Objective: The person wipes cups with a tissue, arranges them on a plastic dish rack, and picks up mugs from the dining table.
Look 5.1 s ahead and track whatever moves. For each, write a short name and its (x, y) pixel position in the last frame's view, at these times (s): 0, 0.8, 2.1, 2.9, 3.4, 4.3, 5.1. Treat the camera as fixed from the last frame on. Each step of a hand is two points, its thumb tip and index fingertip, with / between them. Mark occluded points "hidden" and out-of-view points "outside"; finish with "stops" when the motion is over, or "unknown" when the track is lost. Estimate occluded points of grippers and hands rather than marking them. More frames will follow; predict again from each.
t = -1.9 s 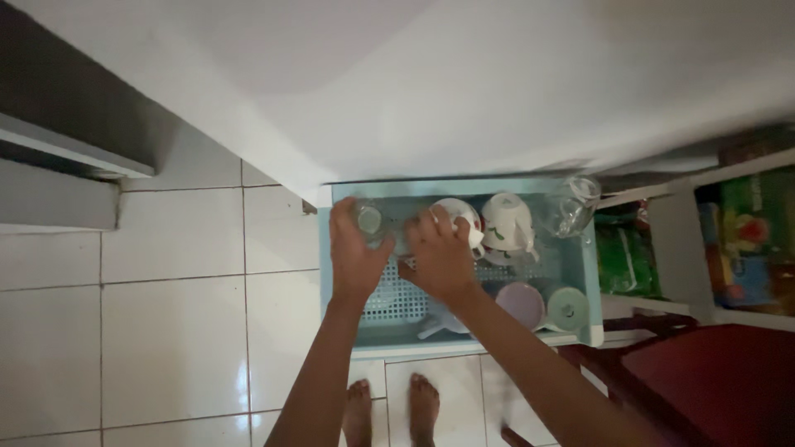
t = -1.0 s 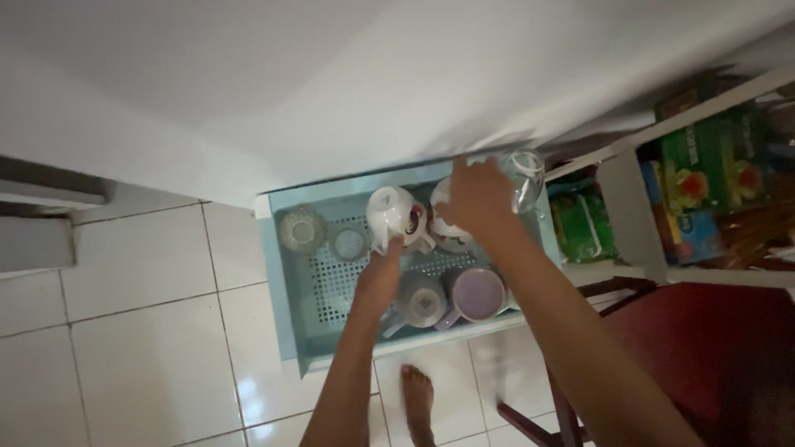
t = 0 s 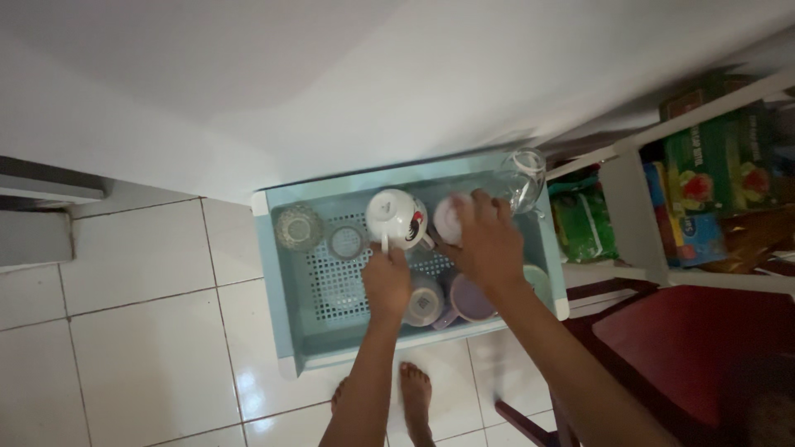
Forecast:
stack of white floral teacups: (395, 219) (387, 220) (391, 204) (381, 202) (389, 205) stops
stack of white floral teacups: (452, 220) (445, 214) (447, 197) stops
tall clear drinking glass: (345, 242) (345, 242) (345, 242) (326, 247) (505, 217) (513, 232) (532, 233)
white tissue: hidden hidden hidden hidden (543, 292) hidden (568, 284)
left hand: (395, 248)/(393, 260) (390, 246)/(373, 234) (389, 234)/(365, 217) (403, 226)/(380, 220) (405, 225)/(360, 215) (412, 222)/(367, 214) (415, 221)/(358, 203)
right hand: (442, 245)/(463, 192) (453, 251)/(426, 216) (333, 250)/(327, 230) (334, 269)/(348, 236) (511, 243)/(530, 217) (497, 249)/(530, 222) (526, 253)/(551, 223)

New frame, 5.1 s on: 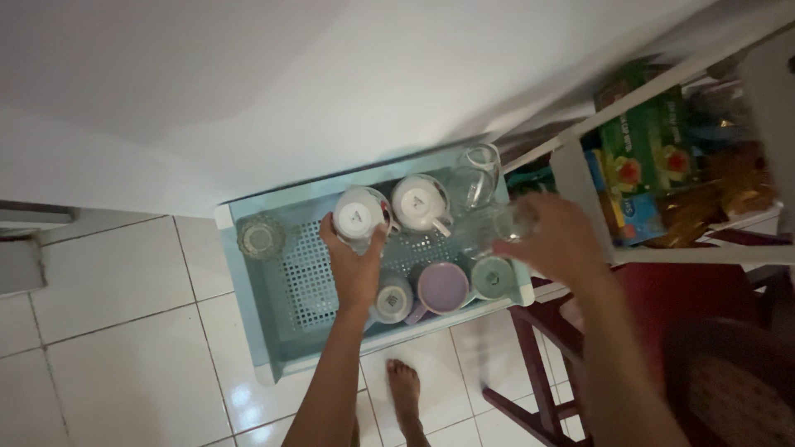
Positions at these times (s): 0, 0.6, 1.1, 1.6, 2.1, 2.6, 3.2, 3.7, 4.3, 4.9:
stack of white floral teacups: (360, 215) (375, 212) (381, 208) (395, 210) (360, 208) stops
stack of white floral teacups: (420, 204) (420, 204) (420, 204) (420, 204) (412, 189) (407, 186) (405, 184) (415, 185) (425, 186) (422, 184)
tall clear drinking glass: (494, 228) (527, 228) (518, 235) (525, 236) (523, 234) (509, 228) (491, 232) (486, 226) (478, 227) (474, 217)
white tissue: (537, 276) (550, 289) (540, 298) (541, 298) (536, 294) (530, 288) (529, 287) hidden hidden (509, 257)
left hand: (385, 228)/(327, 215) (405, 240)/(369, 185) (385, 222)/(374, 184) (410, 233)/(382, 174) (441, 213)/(455, 185) (446, 213)/(451, 195) (446, 204)/(453, 178) (434, 204)/(445, 175) (434, 222)/(449, 181) (431, 218)/(447, 175)
right hand: (493, 250)/(516, 217) (533, 238)/(557, 230) (520, 250)/(547, 233) (521, 251)/(549, 239) (513, 254)/(549, 226) (502, 253)/(536, 214) (498, 260)/(497, 211) (492, 249)/(490, 209) (469, 252)/(492, 215) (471, 240)/(491, 215)

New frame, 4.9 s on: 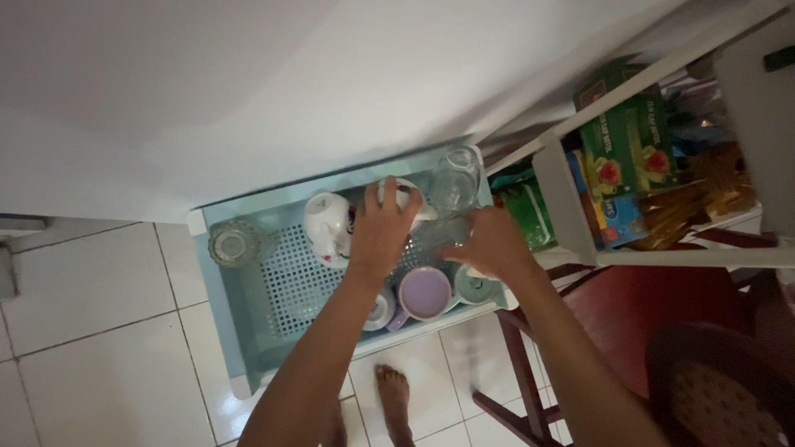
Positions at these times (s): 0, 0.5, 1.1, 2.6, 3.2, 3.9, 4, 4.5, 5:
stack of white floral teacups: (329, 226) (329, 226) (329, 226) (329, 226) (329, 226) (329, 226) (329, 226) (329, 226) (349, 215)
stack of white floral teacups: (397, 201) (400, 202) (404, 205) (404, 190) (404, 193) (405, 198) (406, 198) (424, 180) (395, 191)
white tissue: (478, 273) (466, 280) (464, 296) hidden hidden hidden hidden hidden hidden
left hand: (402, 234)/(416, 192) (399, 238)/(414, 192) (410, 235)/(411, 179) (412, 223)/(379, 160) (411, 220)/(386, 164) (407, 228)/(386, 171) (406, 230)/(390, 174) (431, 211)/(416, 151) (368, 225)/(352, 177)
right hand: (440, 256)/(461, 231) (431, 262)/(460, 241) (446, 266)/(446, 224) (437, 261)/(452, 219) (439, 266)/(454, 226) (438, 262)/(453, 223) (438, 261)/(452, 221) (430, 239)/(454, 196) (398, 212)/(408, 161)

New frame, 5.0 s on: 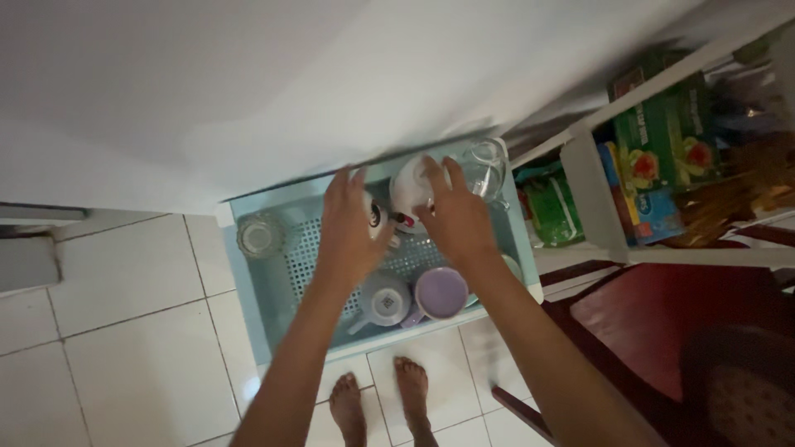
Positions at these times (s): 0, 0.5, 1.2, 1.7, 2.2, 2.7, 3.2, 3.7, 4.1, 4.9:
stack of white floral teacups: (369, 215) (345, 220) (347, 226) (351, 229) (355, 232) (356, 234) (359, 230) (356, 225) (357, 228) (382, 192)
white tissue: hidden hidden hidden hidden hidden hidden hidden hidden (474, 283) (508, 421)
left hand: (387, 223)/(370, 174) (372, 266)/(322, 218) (364, 262)/(323, 214) (375, 265)/(323, 222) (380, 257)/(319, 215) (376, 260)/(326, 208) (380, 255)/(324, 219) (374, 255)/(321, 213) (367, 247)/(314, 215) (447, 356)/(445, 332)
right hand: (417, 210)/(427, 157) (343, 221)/(359, 180) (346, 249)/(345, 197) (370, 246)/(344, 197) (376, 236)/(339, 202) (371, 227)/(337, 200) (374, 225)/(337, 203) (377, 217)/(342, 189) (456, 260)/(455, 242) (516, 400)/(513, 375)

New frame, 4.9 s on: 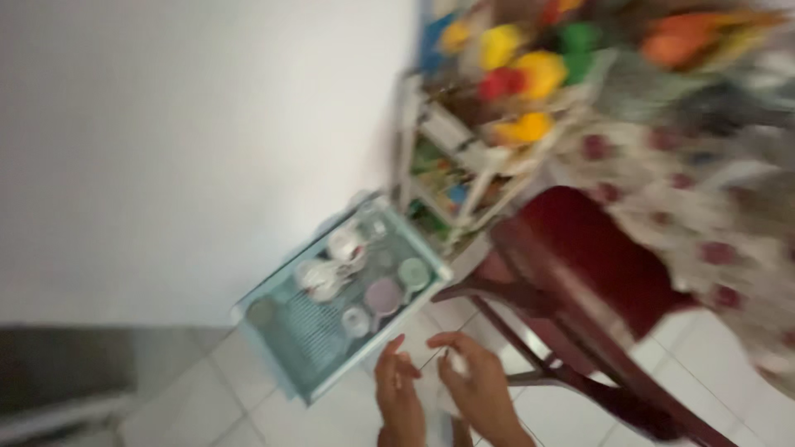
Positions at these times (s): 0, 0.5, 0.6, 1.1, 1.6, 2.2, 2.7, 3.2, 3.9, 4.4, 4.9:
lavender mug: hidden outside outside outside outside outside (554, 446) (396, 232) (358, 253) (356, 263) (352, 269)
white tissue: (447, 379) outside outside outside outside outside (557, 428) (442, 264) (399, 279) (403, 293) (400, 295)
left hand: (408, 359)/(403, 342) (738, 419)/(729, 396) outside outside outside outside/(772, 359) (509, 420)/(473, 394) (364, 317)/(356, 313) (365, 301)/(355, 287) (364, 292)/(358, 281) (366, 295)/(350, 276)
right hand: (447, 361)/(439, 345) outside outside outside outside outside/(735, 364) (546, 370)/(511, 372) (422, 227)/(437, 212) (375, 261)/(399, 229) (364, 271)/(398, 234) (363, 278)/(396, 241)

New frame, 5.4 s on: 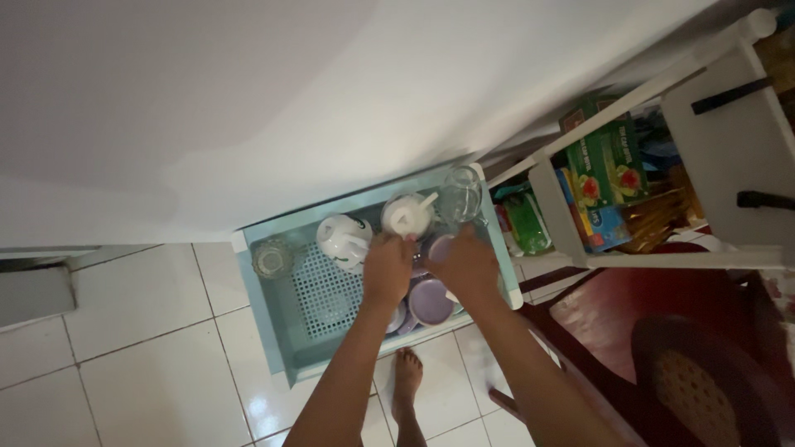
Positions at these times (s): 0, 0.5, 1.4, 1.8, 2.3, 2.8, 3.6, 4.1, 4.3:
stack of white floral teacups: (407, 216) (413, 203) (416, 207) (412, 209) (411, 210) (415, 207) (420, 194) stops
lavender mug: (440, 252) (442, 246) (442, 239) (445, 238) (448, 240) (448, 239) (446, 236) stops
left hand: (412, 237)/(405, 248) (419, 213)/(410, 225) (421, 235)/(401, 184) (412, 239)/(412, 185) (392, 231)/(398, 185) (407, 238)/(408, 184) (433, 211)/(418, 164) (438, 208)/(406, 162) (431, 207)/(398, 164)
right hand: (416, 260)/(468, 231) (417, 258)/(467, 233) (418, 248)/(465, 227) (420, 253)/(468, 228) (429, 259)/(472, 225) (431, 260)/(471, 222) (431, 257)/(468, 217) stops

